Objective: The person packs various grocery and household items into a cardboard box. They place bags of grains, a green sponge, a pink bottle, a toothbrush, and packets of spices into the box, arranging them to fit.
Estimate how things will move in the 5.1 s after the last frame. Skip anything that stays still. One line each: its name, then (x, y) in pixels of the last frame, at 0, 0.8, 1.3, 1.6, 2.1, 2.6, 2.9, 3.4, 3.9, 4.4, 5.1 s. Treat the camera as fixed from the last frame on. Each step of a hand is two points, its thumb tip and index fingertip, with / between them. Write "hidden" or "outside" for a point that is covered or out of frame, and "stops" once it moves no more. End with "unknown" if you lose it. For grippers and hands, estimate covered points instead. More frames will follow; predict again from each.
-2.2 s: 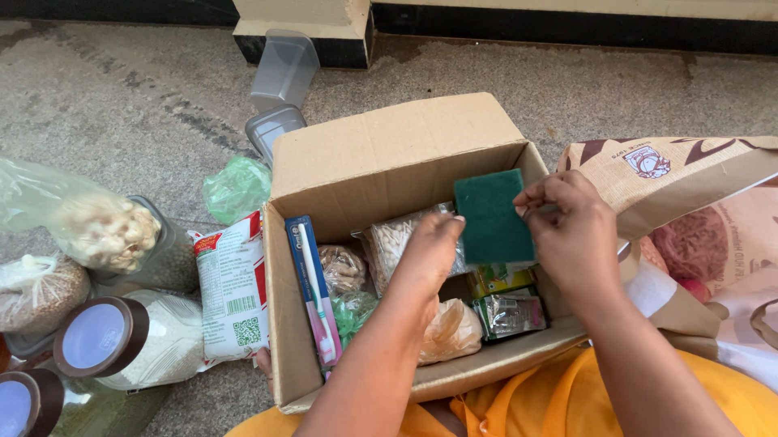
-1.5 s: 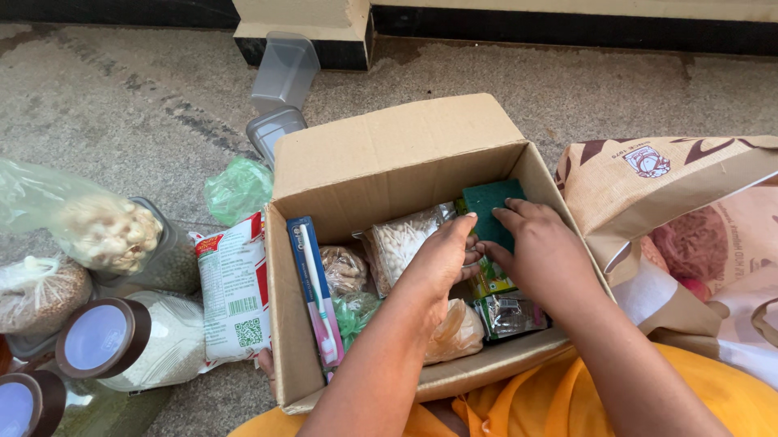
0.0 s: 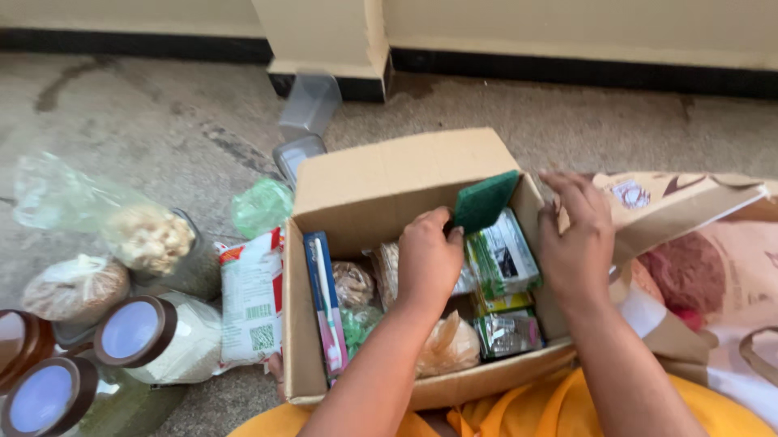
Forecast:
clear packet of white seeds: (395, 269) (395, 269) (422, 268) stops
left hand: (456, 224)/(451, 217) (459, 209)/(459, 199) (459, 227)/(454, 229) (452, 242)/(455, 225) (462, 231)/(452, 231) (465, 212)/(455, 226) (466, 211)/(454, 229) (466, 213)/(455, 215) (494, 264)/(467, 251) (499, 306)/(474, 294) (485, 294)/(471, 281)
right hand: (543, 203)/(541, 171) (518, 214)/(517, 166) (516, 215)/(512, 169) (515, 210)/(515, 169) (513, 214)/(510, 180) (529, 211)/(519, 181) (525, 216)/(514, 186) (523, 220)/(511, 177) (523, 228)/(532, 171) (520, 226)/(530, 181) (524, 224)/(532, 183)

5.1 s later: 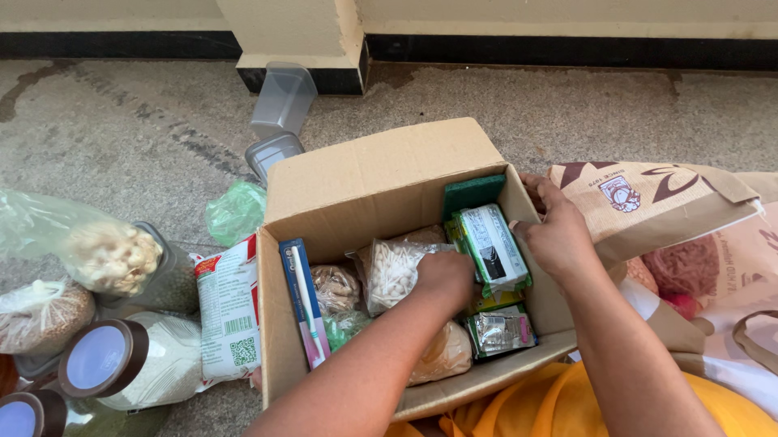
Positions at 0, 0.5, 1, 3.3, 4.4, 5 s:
pink bottle: hidden hidden hidden (675, 215) (256, 218) (210, 237)
packaged toothbrush: (305, 306) (305, 306) (305, 306) (305, 306) (305, 306) (348, 353)
left hand: (476, 296)/(461, 282) (477, 298)/(459, 285) (475, 308)/(454, 301) (328, 264)/(326, 240) (301, 234)/(288, 220) (257, 245)/(229, 227)
right hand: (513, 225)/(521, 180) (513, 224)/(521, 180) (515, 221)/(524, 179) (728, 258)/(772, 208) (381, 294)/(385, 279) (323, 301)/(323, 283)

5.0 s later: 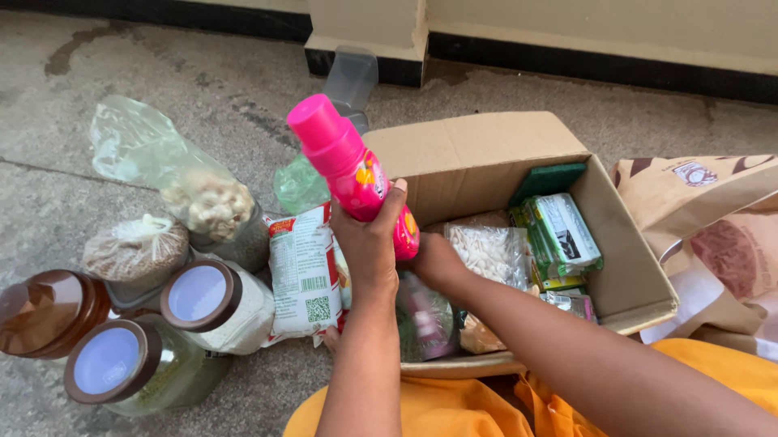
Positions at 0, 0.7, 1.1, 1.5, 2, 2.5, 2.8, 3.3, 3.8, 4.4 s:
pink bottle: (356, 178) (360, 183) (355, 179) (359, 179) (386, 184) (435, 277) (442, 277) (437, 273) (451, 262) (448, 274)
packaged toothbrush: (422, 310) (475, 216) (464, 216) stops
knotted green bag of grains: (425, 325) (425, 325) (421, 327) (421, 325) (488, 263) (511, 244) stops
left hand: (398, 187)/(368, 174) (401, 187)/(374, 174) (397, 177)/(373, 171) (403, 178)/(375, 171) (418, 175)/(391, 170) (459, 289)/(437, 246) (468, 292)/(451, 240) (460, 288)/(449, 242) (460, 276)/(460, 233) (465, 275)/(446, 224)
right hand: (398, 264)/(396, 249) (457, 228)/(440, 215) (429, 330)/(403, 290) (425, 325)/(409, 305) (521, 263)/(529, 242) (534, 236)/(546, 217) (527, 238)/(539, 220) stops

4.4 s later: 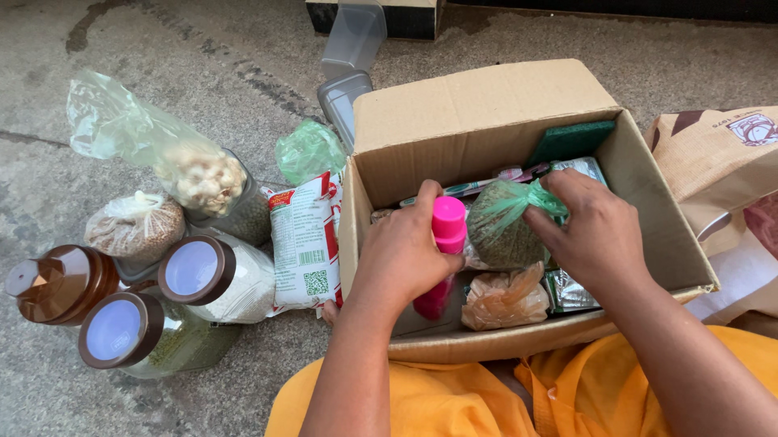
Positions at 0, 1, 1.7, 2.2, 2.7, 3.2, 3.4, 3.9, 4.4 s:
pink bottle: (442, 255) (454, 273) (444, 263) (429, 307) (432, 326) stops
knotted green bag of grains: (508, 225) (507, 224) (509, 224) (509, 222) (460, 251) (409, 274) (404, 286) (414, 289) (423, 293)
left hand: (456, 259)/(435, 201) (471, 278)/(438, 256) (454, 286)/(453, 241) (439, 337)/(440, 297) (429, 298)/(426, 289) (426, 271)/(400, 272) (426, 238)/(408, 251) (383, 185)/(387, 173) (374, 198)/(389, 176)
right hand: (528, 211)/(548, 190) (530, 209)/(549, 186) (531, 208)/(548, 183) (532, 208)/(551, 185) (481, 234)/(494, 214) (440, 295)/(432, 267) (445, 297)/(423, 275) (423, 264)/(409, 239) (426, 280)/(433, 274)

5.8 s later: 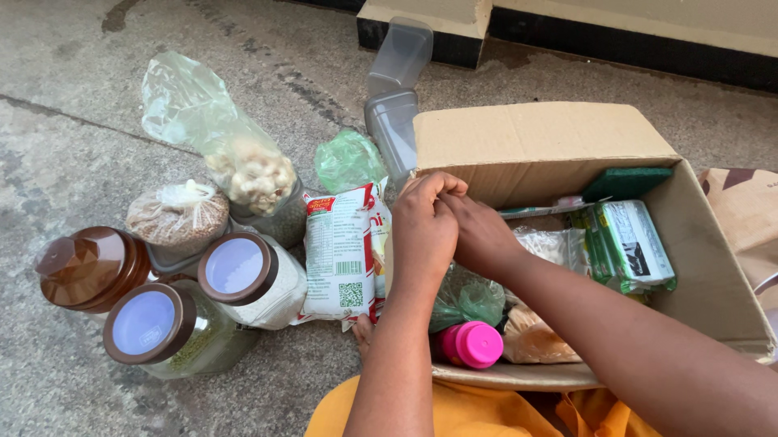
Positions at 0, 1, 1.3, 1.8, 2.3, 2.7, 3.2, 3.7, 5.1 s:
packaged toothbrush: (523, 211) (523, 211) (523, 211) (523, 211) (523, 211) (523, 211) (523, 211) (497, 216) (500, 219)
clear packet of white seeds: (547, 252) (547, 252) (547, 252) (547, 252) (547, 252) (547, 252) (547, 252) (547, 252) (535, 271)
right hand: (444, 231)/(437, 213) (451, 293)/(446, 288) (473, 266)/(460, 271) (470, 234)/(466, 234) (451, 246)/(449, 239) (462, 239)/(462, 231) (458, 231)/(457, 227) (511, 218)/(505, 208) (537, 276)/(516, 236)

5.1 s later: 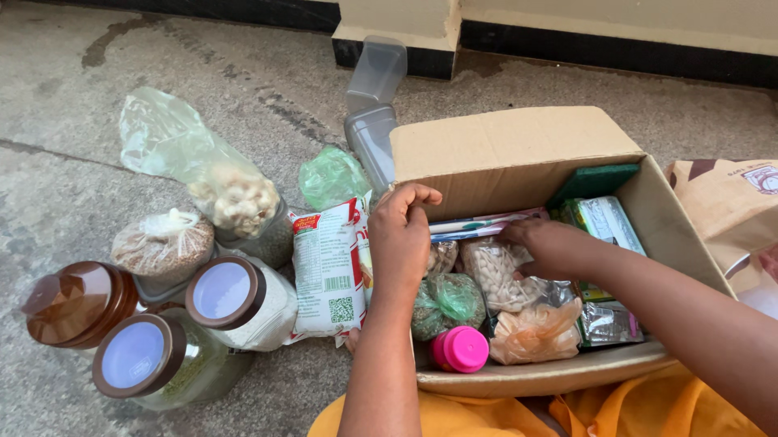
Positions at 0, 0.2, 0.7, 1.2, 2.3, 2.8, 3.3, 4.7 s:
packaged toothbrush: (480, 226) (480, 226) (485, 204) (479, 221) stops
clear packet of white seeds: (511, 274) (510, 272) (519, 254) (512, 257) (515, 247) stops
right hand: (519, 278)/(496, 240) (516, 275)/(496, 241) (518, 236)/(517, 225) (513, 270)/(525, 238) (452, 268)/(443, 267) (443, 273)/(442, 272) (445, 261)/(434, 259) (463, 326)/(440, 295)

